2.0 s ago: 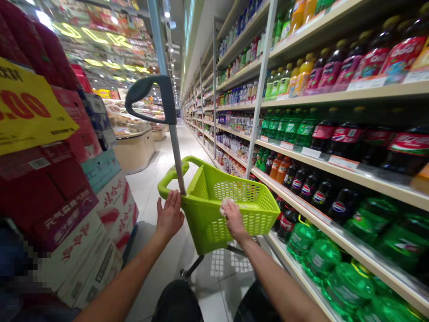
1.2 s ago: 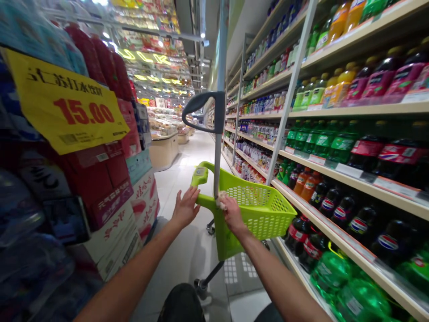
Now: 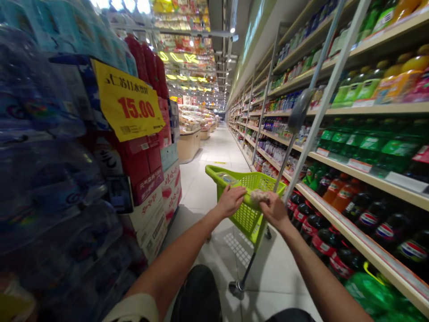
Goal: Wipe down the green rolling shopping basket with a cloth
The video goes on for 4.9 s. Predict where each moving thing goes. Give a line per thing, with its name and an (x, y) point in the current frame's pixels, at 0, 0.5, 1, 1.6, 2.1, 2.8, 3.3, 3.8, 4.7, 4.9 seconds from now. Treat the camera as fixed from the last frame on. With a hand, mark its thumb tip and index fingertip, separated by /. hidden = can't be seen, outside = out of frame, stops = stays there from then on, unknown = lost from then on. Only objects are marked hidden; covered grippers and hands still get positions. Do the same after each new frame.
green rolling shopping basket: (248, 201) (248, 206) (254, 205) (258, 199) (258, 196) (258, 195) (258, 195) (260, 196) (260, 196) (256, 196)
white cleaning cloth: (259, 197) (277, 202) (261, 188) (266, 194) (275, 195) (275, 197) (274, 197) (263, 191) (251, 187) (280, 195)
left hand: (243, 197)/(246, 191) (243, 194)/(242, 185) (261, 191)/(265, 184) (259, 193)/(263, 189) (265, 196)/(271, 192) (262, 197)/(268, 192) (262, 196)/(269, 192) (258, 196)/(265, 191) (253, 192)/(259, 188) (270, 198)/(274, 193)
right hand: (263, 202)/(258, 200) (274, 205)/(269, 197) (258, 194)/(256, 186) (276, 201)/(275, 187) (281, 199)/(284, 184) (281, 200)/(287, 185) (282, 201)/(288, 186) (287, 202)/(292, 187) (285, 200)/(291, 186) (282, 200)/(289, 185)

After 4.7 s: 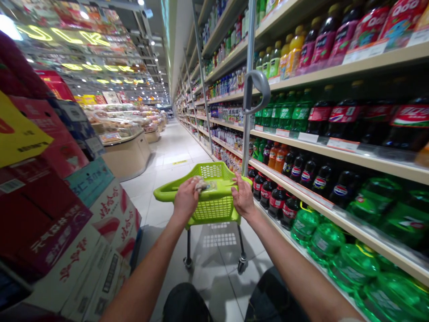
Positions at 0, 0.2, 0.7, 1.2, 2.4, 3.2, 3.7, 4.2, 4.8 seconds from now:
white cleaning cloth: (200, 185) (228, 184) (230, 184) (214, 184) (222, 192) (241, 192) (249, 189) (225, 189) (244, 185)
left hand: (203, 190)/(209, 183) (220, 190)/(223, 183) (222, 190)/(227, 186) (209, 190)/(213, 185) (217, 197)/(222, 193) (230, 203)/(234, 195) (242, 198)/(247, 190) (231, 193)/(236, 187) (238, 192)/(243, 186)
right hand: (233, 187)/(235, 171) (230, 188)/(233, 171) (232, 187)/(234, 171) (232, 188)/(230, 179) (235, 185)/(229, 178) (253, 190)/(246, 183) (262, 190)/(257, 183) (268, 187)/(260, 182) (262, 184)/(257, 182)

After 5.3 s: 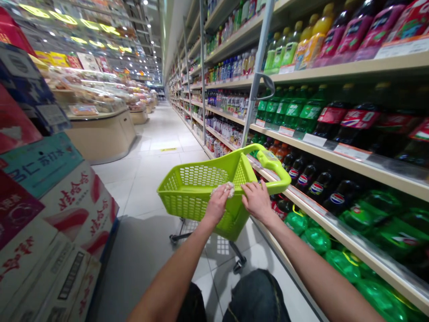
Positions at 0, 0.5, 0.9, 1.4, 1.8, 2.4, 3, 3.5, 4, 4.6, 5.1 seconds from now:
green rolling shopping basket: (214, 192) (218, 194) (222, 194) (223, 192) (219, 192) stops
white cleaning cloth: (229, 189) (196, 192) (201, 196) (217, 192) (242, 186) (234, 186) (237, 187) (245, 202) (208, 208) (170, 204) (189, 214)
left hand: (218, 198)/(225, 190) (188, 200)/(195, 193) (191, 203)/(198, 195) (210, 199)/(217, 192) (235, 196)/(242, 187) (233, 193)/(238, 182) (231, 193)/(239, 184) (241, 215)/(249, 212) (204, 213)/(208, 203) (158, 188)/(165, 190) (162, 190)/(166, 191)
right hand: (245, 195)/(241, 186) (230, 202)/(228, 193) (238, 202)/(236, 192) (257, 195)/(254, 185) (273, 192)/(268, 178) (279, 190)/(274, 175) (279, 191)/(274, 175) (281, 193)/(273, 178) (219, 218)/(216, 201) (171, 216)/(170, 214) (185, 220)/(183, 219)

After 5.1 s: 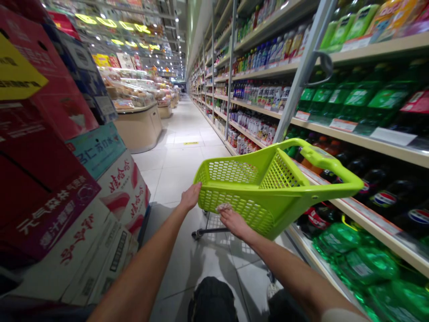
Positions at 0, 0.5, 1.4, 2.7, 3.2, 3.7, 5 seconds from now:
white cleaning cloth: (223, 208) (240, 205) (271, 188) (355, 179) (324, 190) (281, 190) (289, 187)
left hand: (199, 181)/(202, 183) (219, 187)/(220, 184) (251, 196)/(250, 188) (262, 199)/(255, 186) (257, 202)/(250, 187) (254, 204)/(247, 188) (253, 208)/(248, 192)
right hand: (220, 214)/(217, 212) (239, 215)/(232, 212) (270, 210)/(260, 203) (345, 201)/(335, 187) (323, 204)/(308, 193) (292, 202)/(277, 196) (300, 197)/(286, 189)

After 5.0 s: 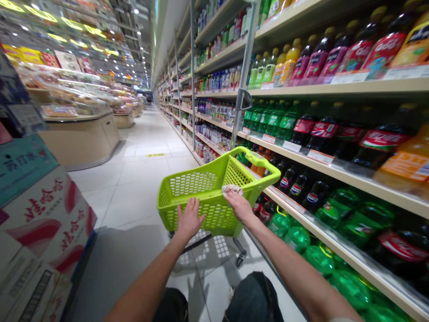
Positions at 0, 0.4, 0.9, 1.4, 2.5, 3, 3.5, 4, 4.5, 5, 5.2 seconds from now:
green rolling shopping basket: (211, 197) (214, 195) (215, 195) (217, 194) (218, 193) (216, 196) (212, 201) (209, 196) (207, 197) (203, 194) (202, 194)
white cleaning cloth: (231, 191) (221, 192) (231, 187) (224, 189) (213, 220) (214, 207) (222, 212) (212, 220) (205, 239) (221, 224) (221, 224)
left hand: (203, 213)/(199, 200) (202, 216)/(200, 202) (177, 223)/(175, 207) (180, 225)/(177, 209) (168, 232)/(182, 215) (174, 225)/(182, 219) (191, 229)/(190, 226) (173, 228)/(184, 218) (179, 225)/(190, 218) (192, 226)/(199, 216) (189, 226)/(198, 215)
right hand: (238, 197)/(229, 192) (228, 199)/(218, 194) (227, 196)/(219, 190) (221, 199)/(213, 193) (211, 230)/(203, 221) (214, 220)/(205, 209) (219, 225)/(209, 216) (213, 232)/(203, 222) (204, 243)/(196, 242) (224, 235)/(215, 229) (223, 235)/(213, 229)

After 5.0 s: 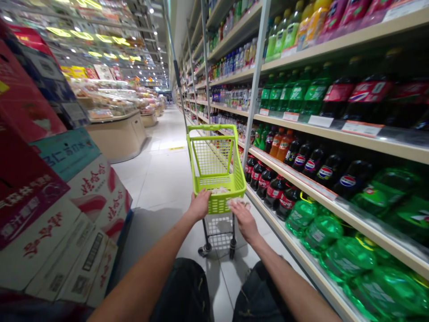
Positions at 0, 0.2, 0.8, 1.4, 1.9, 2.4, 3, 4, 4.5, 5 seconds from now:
white cleaning cloth: (235, 203) (235, 204) (234, 208) (239, 187) (217, 193) (224, 191) (222, 194) (228, 198) (225, 198) (213, 196)
left hand: (206, 203)/(213, 195) (204, 204)/(212, 194) (202, 207)/(210, 196) (197, 205)/(203, 195) (197, 209)/(204, 195) (197, 209)/(204, 196) (225, 196)/(227, 190) (226, 203)/(231, 199) (224, 203)/(229, 199) (217, 201)/(221, 198)
right hand: (238, 214)/(228, 207) (237, 215)/(227, 209) (240, 215)/(230, 210) (237, 200)/(228, 193) (223, 204)/(213, 198) (228, 203)/(219, 196) (226, 187)/(229, 174) (239, 197)/(240, 184) stops

